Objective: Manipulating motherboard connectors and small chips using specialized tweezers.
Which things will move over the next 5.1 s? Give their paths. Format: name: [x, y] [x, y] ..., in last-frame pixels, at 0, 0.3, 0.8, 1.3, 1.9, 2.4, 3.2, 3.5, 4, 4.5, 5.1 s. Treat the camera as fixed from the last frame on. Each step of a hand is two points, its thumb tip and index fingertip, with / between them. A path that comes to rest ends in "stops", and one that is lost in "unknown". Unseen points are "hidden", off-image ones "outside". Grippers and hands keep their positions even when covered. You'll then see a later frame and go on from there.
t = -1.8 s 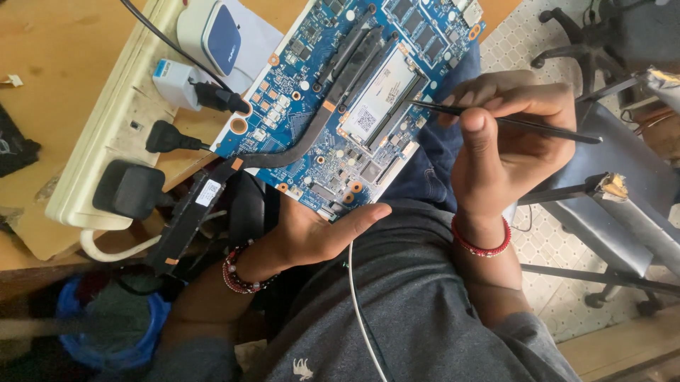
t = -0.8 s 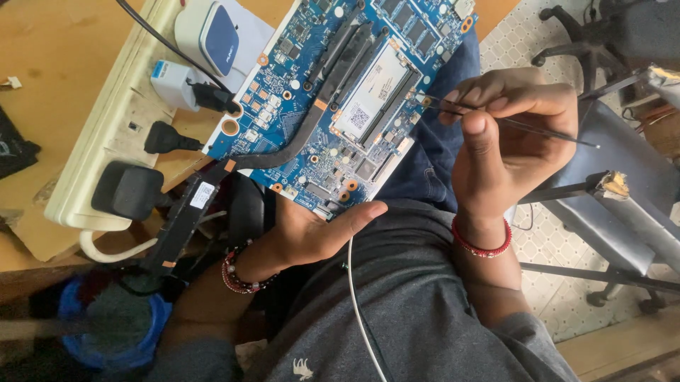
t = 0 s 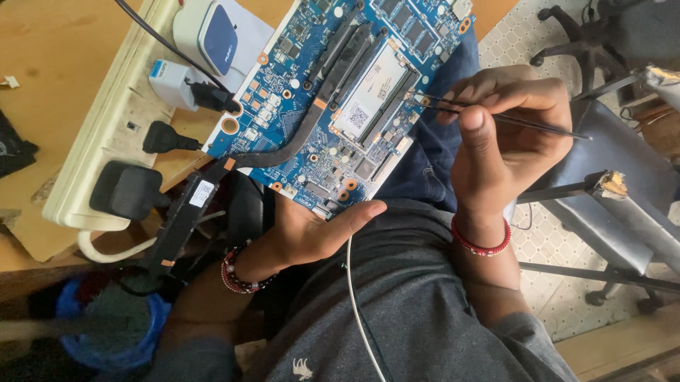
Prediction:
black precision tweezers: [504, 118] [513, 119] [487, 133] [490, 132] [513, 142] [472, 168] [447, 188] [441, 191] stops
left hand: [372, 212]/[354, 151] [373, 213]/[351, 149] [375, 212]/[363, 154] [374, 212]/[362, 155] [375, 214]/[363, 156] [377, 223]/[355, 161] [376, 219]/[359, 154] [379, 224]/[355, 158] stops
right hand: [471, 108]/[497, 102] [484, 106]/[515, 100] [448, 131]/[471, 128] [455, 129]/[479, 127] [491, 142]/[521, 122] [442, 173]/[460, 151] [410, 188]/[427, 173] [405, 187]/[423, 174] stops

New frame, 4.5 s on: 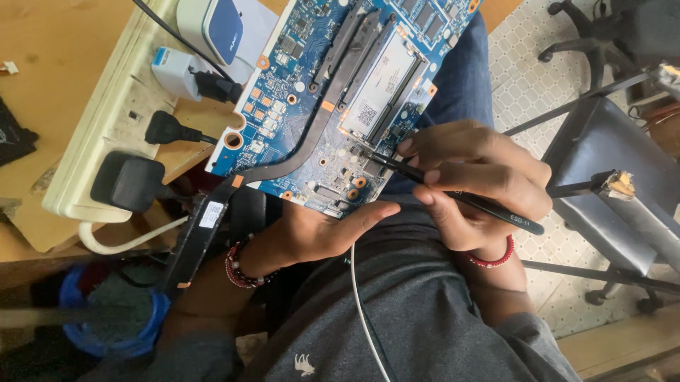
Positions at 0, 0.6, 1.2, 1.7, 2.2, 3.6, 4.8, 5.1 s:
blue laptop motherboard with heat pipe: [346, 93] [347, 93] [351, 99] [370, 113] [368, 111] [386, 131] [395, 127] [393, 124]
black precision tweezers: [453, 191] [452, 189] [469, 186] [485, 177] [477, 171] [486, 193] [473, 198] [469, 196]
left hand: [385, 218]/[369, 150] [386, 216]/[367, 150] [384, 217]/[373, 158] [369, 211]/[380, 197] [375, 213]/[382, 195] [362, 218]/[368, 209] [364, 219]/[365, 214] [360, 216]/[361, 214]
right hand: [416, 186]/[437, 172] [413, 187]/[434, 169] [438, 187]/[460, 161] [449, 182]/[465, 163] [438, 172]/[455, 159] [447, 200]/[477, 173] [425, 195]/[458, 179] [420, 193]/[453, 180]

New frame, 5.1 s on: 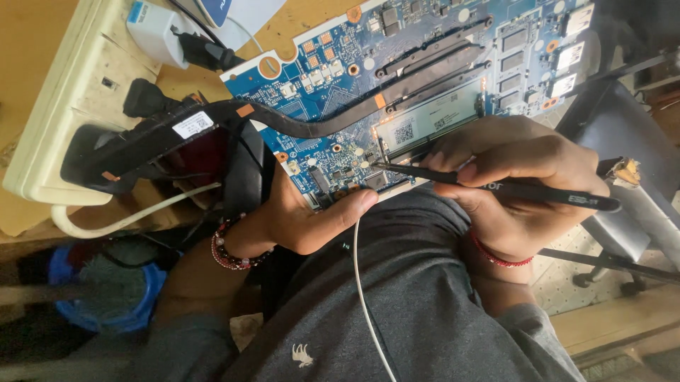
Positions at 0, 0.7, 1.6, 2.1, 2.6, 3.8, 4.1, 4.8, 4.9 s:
blue laptop motherboard with heat pipe: [406, 97] [409, 100] [406, 97] [414, 105] [413, 106] [412, 109] stops
black precision tweezers: [497, 186] [519, 197] [503, 181] [501, 190] [498, 189] [497, 188] [497, 189] [504, 191] [504, 191]
left hand: [364, 197]/[365, 196] [370, 202]/[374, 200] [372, 205]/[375, 197] [370, 209]/[377, 150] [363, 208]/[369, 132] [359, 199]/[373, 139] [360, 199]/[374, 145] [348, 195]/[365, 138] [350, 196]/[366, 147]
right hand: [441, 180]/[479, 166] [469, 202]/[503, 170] [459, 173]/[490, 158] [439, 182]/[475, 165] [434, 181]/[470, 168] [431, 177]/[466, 170] [436, 176]/[466, 170] [439, 180]/[469, 175] [440, 180]/[471, 174]

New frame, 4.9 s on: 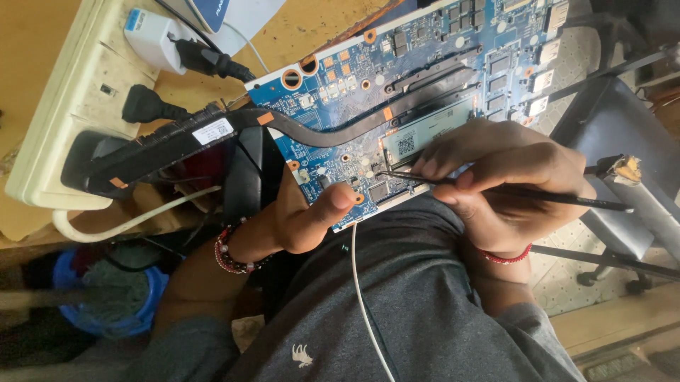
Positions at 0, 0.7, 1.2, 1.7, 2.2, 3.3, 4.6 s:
blue laptop motherboard with heat pipe: [411, 109] [413, 108] [410, 105] [411, 105] [412, 106] [415, 109] [406, 91]
black precision tweezers: [505, 190] [505, 191] [501, 180] [495, 173] [499, 175] [498, 173] [506, 154]
left hand: [348, 195]/[365, 145] [347, 195]/[352, 130] [349, 196]/[358, 126] [348, 192]/[360, 133] [348, 192]/[364, 134] [356, 198]/[366, 138] [331, 164]/[360, 121]
right hand: [439, 179]/[471, 172] [443, 180]/[463, 176] [440, 172]/[460, 171] [442, 175]/[456, 166] [440, 179]/[456, 169] [444, 175]/[461, 165] [456, 149]/[471, 130]

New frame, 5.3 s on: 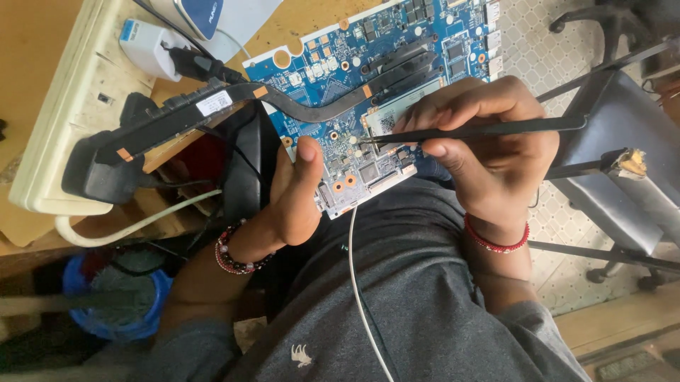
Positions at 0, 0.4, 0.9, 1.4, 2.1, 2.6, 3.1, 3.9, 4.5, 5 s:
black precision tweezers: [474, 132] [475, 138] [476, 144] [473, 146] [475, 144] [475, 146] [473, 148] [475, 152] [470, 177] [476, 170]
left hand: [308, 147]/[330, 104] [308, 152]/[330, 123] [306, 158]/[330, 140] [307, 154]/[346, 140] [307, 154]/[338, 138] [309, 156]/[337, 137] [307, 161]/[331, 142] [311, 161]/[331, 151] [303, 147]/[325, 112] [305, 153]/[326, 122]
right hand: [426, 138]/[453, 121] [428, 146]/[453, 127] [432, 150]/[457, 132] [430, 151]/[453, 134] [431, 149]/[453, 132] [429, 153]/[452, 135] [427, 156]/[449, 139] [433, 156]/[456, 142] [420, 178]/[441, 157] [426, 173]/[449, 153]

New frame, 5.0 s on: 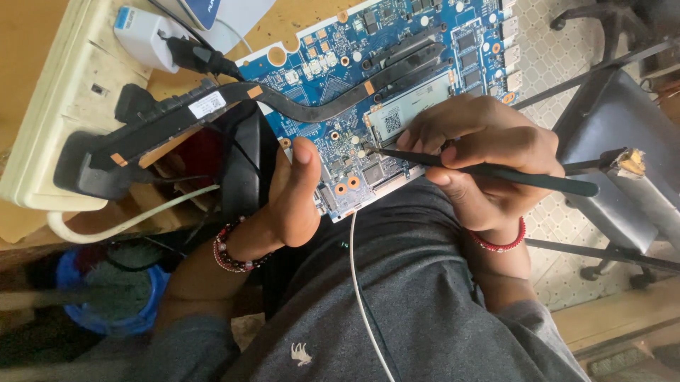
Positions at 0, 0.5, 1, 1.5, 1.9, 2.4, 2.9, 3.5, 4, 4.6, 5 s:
blue laptop motherboard with heat pipe: [390, 84] [386, 79] [393, 90] [395, 94] stops
black precision tweezers: [482, 170] [464, 197] [477, 184] [482, 180] [479, 182] [482, 178] stops
left hand: [304, 149]/[325, 117] [301, 148]/[318, 103] [309, 149]/[340, 118] [312, 157]/[343, 128] [314, 157]/[339, 135] [312, 156]/[346, 124] [311, 156]/[345, 129] [310, 157]/[341, 123] [311, 158]/[343, 128] [312, 161]/[341, 139] [311, 158]/[340, 151]
right hand: [430, 173]/[455, 151] [413, 196]/[432, 182] [424, 192]/[446, 165] [429, 189]/[454, 162] [425, 183]/[449, 163] stops

